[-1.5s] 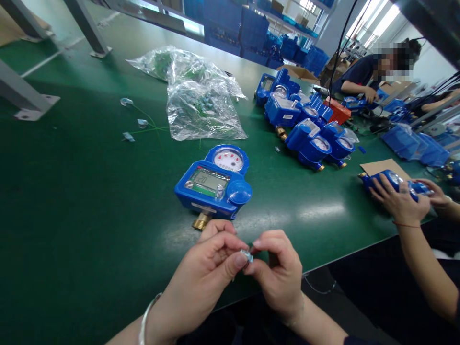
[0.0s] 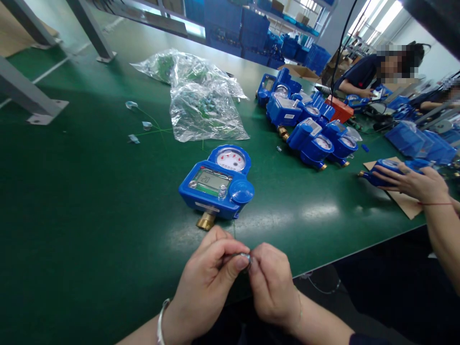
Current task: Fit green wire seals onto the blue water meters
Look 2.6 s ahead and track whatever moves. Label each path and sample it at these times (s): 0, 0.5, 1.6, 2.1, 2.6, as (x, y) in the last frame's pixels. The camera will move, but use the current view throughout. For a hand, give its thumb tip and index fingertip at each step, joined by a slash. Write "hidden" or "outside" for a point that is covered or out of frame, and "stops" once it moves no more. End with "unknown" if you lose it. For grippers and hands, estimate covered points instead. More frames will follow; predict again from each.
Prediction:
green wire seal: (246, 258) (239, 266) hidden hidden hidden
left hand: (244, 256)/(249, 256) (238, 252)/(228, 285) (249, 275)/(245, 288) (243, 264)/(244, 282) (243, 252)/(246, 273)
right hand: (249, 265)/(246, 276) (246, 274)/(248, 281) unknown

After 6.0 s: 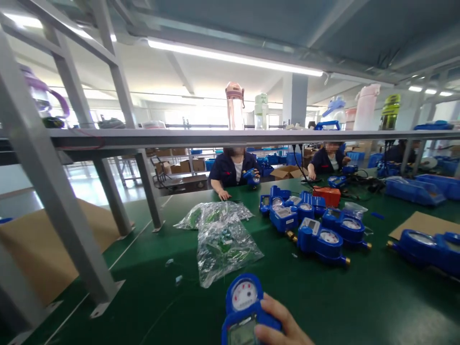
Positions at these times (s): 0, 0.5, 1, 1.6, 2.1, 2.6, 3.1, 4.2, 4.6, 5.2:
blue water meter with green-edged display: hidden (264, 310) (264, 310) (277, 297) (275, 295) (276, 295) (276, 294) (281, 292) stops
green wire seal: hidden hidden outside (343, 334) (342, 317) (329, 313) (313, 308) (292, 329) outside outside

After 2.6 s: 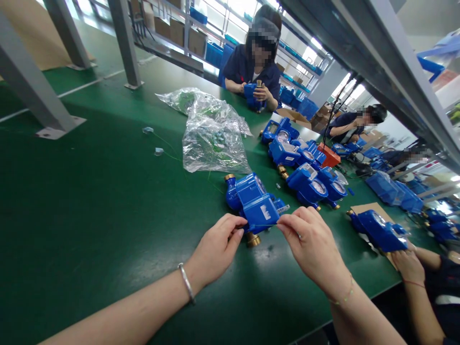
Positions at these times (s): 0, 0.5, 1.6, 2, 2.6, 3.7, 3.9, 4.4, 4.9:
green wire seal: (287, 231) (275, 223) (249, 229) (274, 252) (276, 253) (269, 259) (268, 260) (259, 260) (256, 260)
left hand: (242, 231)/(249, 226) (243, 230)/(250, 226) (239, 235)/(240, 240) (230, 277)/(230, 293) (256, 265)/(252, 273) (252, 262)/(250, 274) (253, 262)/(251, 274) (252, 260)/(250, 270) (258, 261)/(258, 258)
right hand: (281, 226)/(277, 227) (280, 224)/(277, 227) (268, 233)/(257, 220) (279, 255)/(279, 250) (286, 255)/(285, 251) (276, 264)/(279, 260) (274, 266)/(278, 260) (262, 273)/(279, 247) (261, 286)/(275, 251)

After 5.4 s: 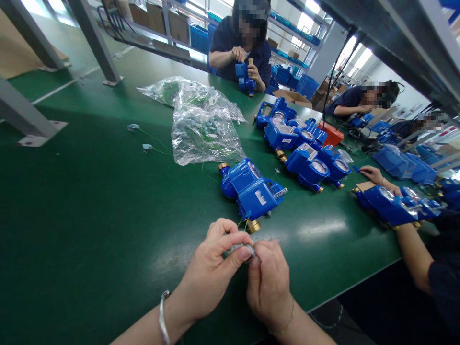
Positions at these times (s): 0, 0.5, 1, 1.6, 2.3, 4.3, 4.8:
blue water meter with green-edged display: (250, 192) (250, 192) (250, 192) (250, 192) (250, 192) (246, 220) (238, 203)
green wire seal: (250, 251) (250, 254) (245, 261) (246, 257) (246, 253) (267, 274) (265, 247)
left hand: (248, 247)/(253, 252) (241, 246)/(244, 247) (244, 248)/(239, 276) (249, 245)/(245, 272) (247, 236)/(244, 263) (262, 251)/(269, 275) (273, 231)/(268, 254)
right hand: (254, 263)/(246, 257) (254, 258)/(248, 268) (250, 270)/(243, 271) (247, 266)/(243, 281) (247, 256)/(242, 261) unknown

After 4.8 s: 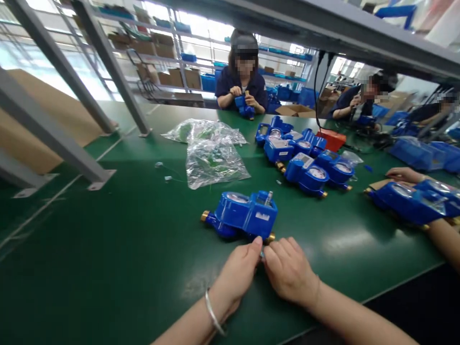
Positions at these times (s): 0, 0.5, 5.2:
blue water meter with white faceplate: (307, 174) (307, 174) (304, 189)
left hand: (265, 237)/(266, 260) (267, 232)/(267, 253) (266, 222)/(261, 204)
right hand: (266, 260)/(264, 260) (267, 251)/(265, 253) (326, 185)/(321, 178)

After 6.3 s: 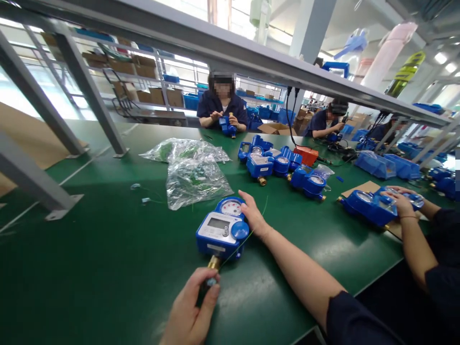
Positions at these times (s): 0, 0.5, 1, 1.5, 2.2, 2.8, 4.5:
blue water meter with white faceplate: (223, 233) (226, 235) (226, 235) (226, 235) (226, 235) (225, 234) (239, 221)
green wire seal: (211, 282) (245, 312) (237, 277) hidden hidden (257, 290) hidden
left hand: (215, 289)/(217, 275) (250, 320)/(255, 315) (238, 273)/(242, 267) (242, 268)/(246, 263) (248, 275)/(248, 288) (227, 286)/(231, 290) unknown
right hand: (244, 205)/(241, 197) (276, 257)/(269, 257) (285, 259)/(281, 259) (273, 256)/(271, 255) (255, 258)/(252, 247) (231, 255)/(243, 220) (254, 214)/(253, 209)

